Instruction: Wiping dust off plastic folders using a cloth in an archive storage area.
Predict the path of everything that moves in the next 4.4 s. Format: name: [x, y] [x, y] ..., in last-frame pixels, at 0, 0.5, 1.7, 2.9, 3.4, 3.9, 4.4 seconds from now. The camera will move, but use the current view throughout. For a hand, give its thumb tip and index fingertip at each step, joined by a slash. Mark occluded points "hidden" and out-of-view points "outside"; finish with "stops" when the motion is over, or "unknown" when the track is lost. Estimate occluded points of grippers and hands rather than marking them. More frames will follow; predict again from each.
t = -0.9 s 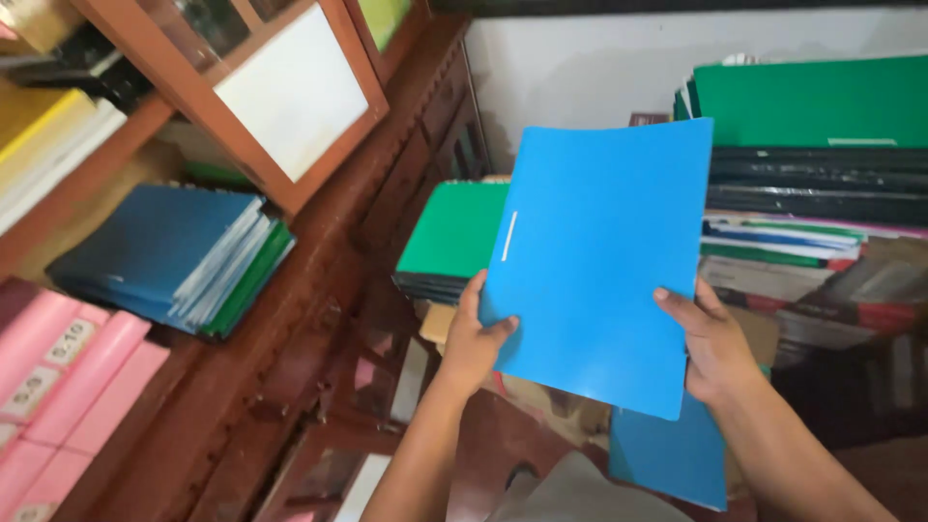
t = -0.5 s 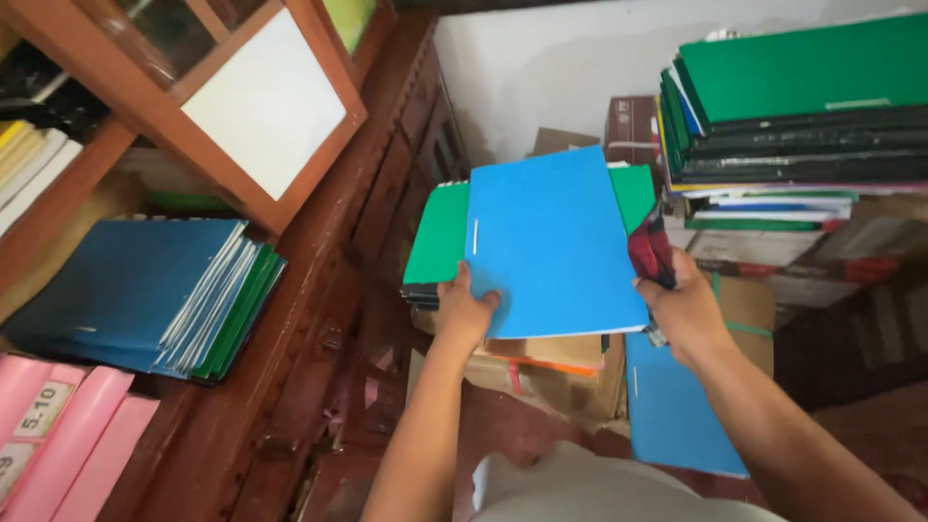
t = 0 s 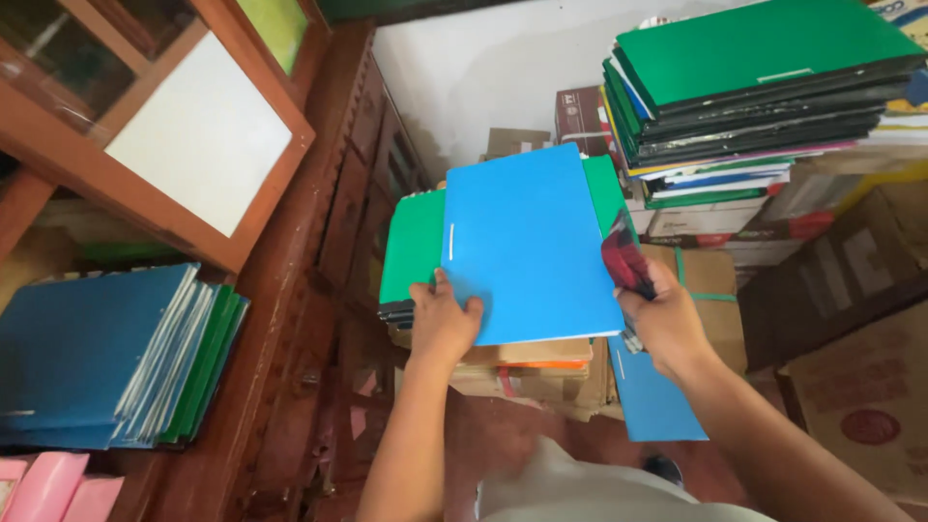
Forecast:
bright blue plastic folder: [525, 244] [517, 338] stops
dark red and black cloth: [626, 264] [768, 323] [708, 419] [624, 375] [695, 332] [700, 412] [666, 411]
left hand: [474, 303]/[437, 275] [608, 338]/[625, 298] [637, 462]/[622, 438] [634, 439]/[633, 423] [634, 429]/[633, 415] [633, 435]/[631, 417] [644, 434]/[639, 419]
right hand: [610, 294]/[616, 262] [769, 341]/[773, 327] [714, 434]/[699, 414] [622, 394]/[619, 374] [671, 351]/[680, 332] [688, 429]/[690, 408] [664, 435]/[656, 408]

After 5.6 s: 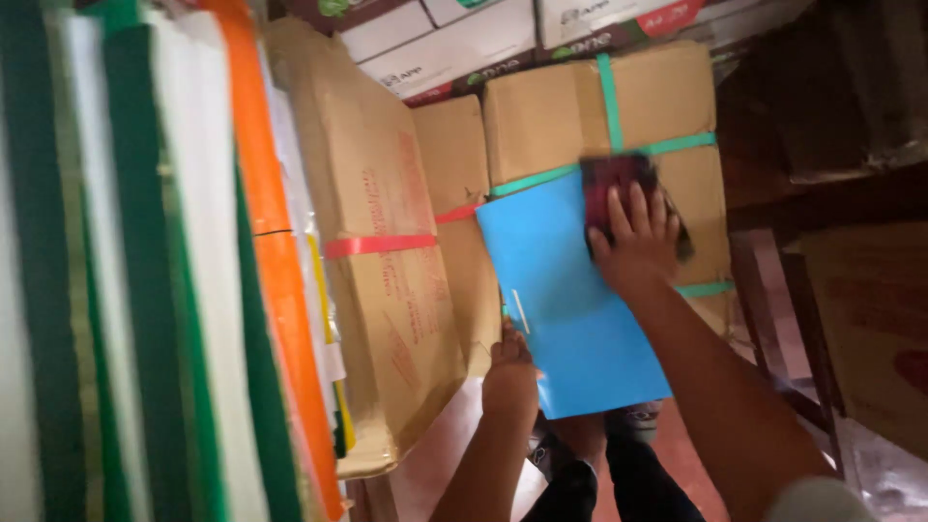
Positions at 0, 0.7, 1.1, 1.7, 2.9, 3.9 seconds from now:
bright blue plastic folder: [580, 293] [580, 293] [594, 295] [668, 443] hidden hidden
dark red and black cloth: [628, 200] [673, 299] [630, 381] hidden hidden hidden
left hand: [535, 375]/[516, 341] [556, 385]/[529, 353] [576, 392]/[543, 384] outside/[567, 461] unknown
right hand: [587, 243]/[604, 200] [651, 338]/[669, 299] [658, 415]/[639, 386] outside/[798, 477] unknown

